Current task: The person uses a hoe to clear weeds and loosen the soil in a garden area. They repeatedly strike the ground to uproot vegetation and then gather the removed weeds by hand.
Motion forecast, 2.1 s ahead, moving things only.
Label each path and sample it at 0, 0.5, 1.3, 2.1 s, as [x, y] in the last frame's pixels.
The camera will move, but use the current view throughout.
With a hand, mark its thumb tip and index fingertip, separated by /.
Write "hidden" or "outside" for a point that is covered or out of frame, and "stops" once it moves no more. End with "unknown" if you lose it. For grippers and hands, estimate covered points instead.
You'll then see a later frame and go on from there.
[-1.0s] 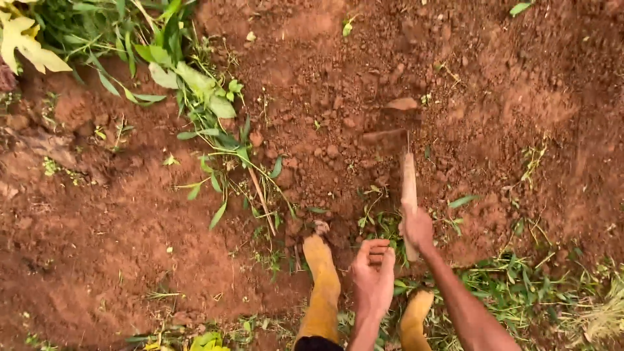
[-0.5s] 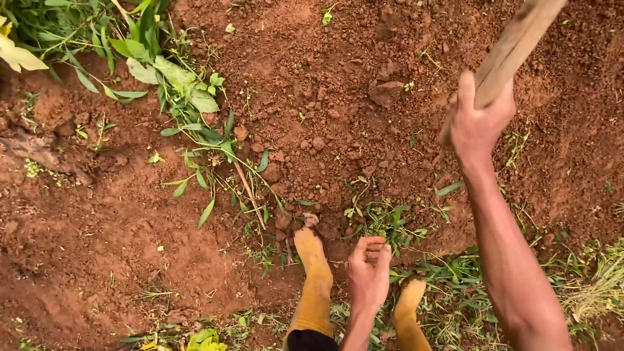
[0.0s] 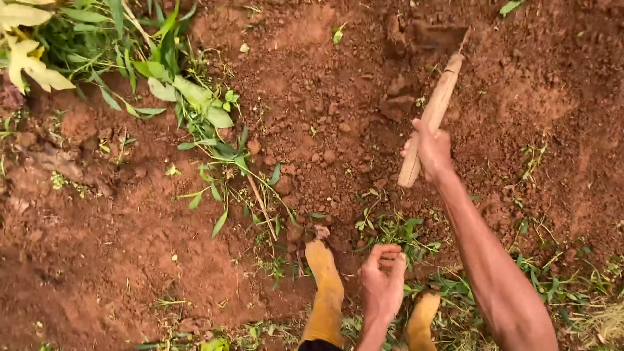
small hoe with wooden handle: [439, 100] [508, 63] [463, 95] [412, 86]
left hand: [402, 252]/[401, 248] [401, 251]/[399, 245] [387, 237]/[386, 233] [406, 230]/[407, 228]
right hand: [416, 117]/[410, 131] [457, 93]/[467, 87] [421, 133]/[426, 132] [401, 117]/[409, 118]

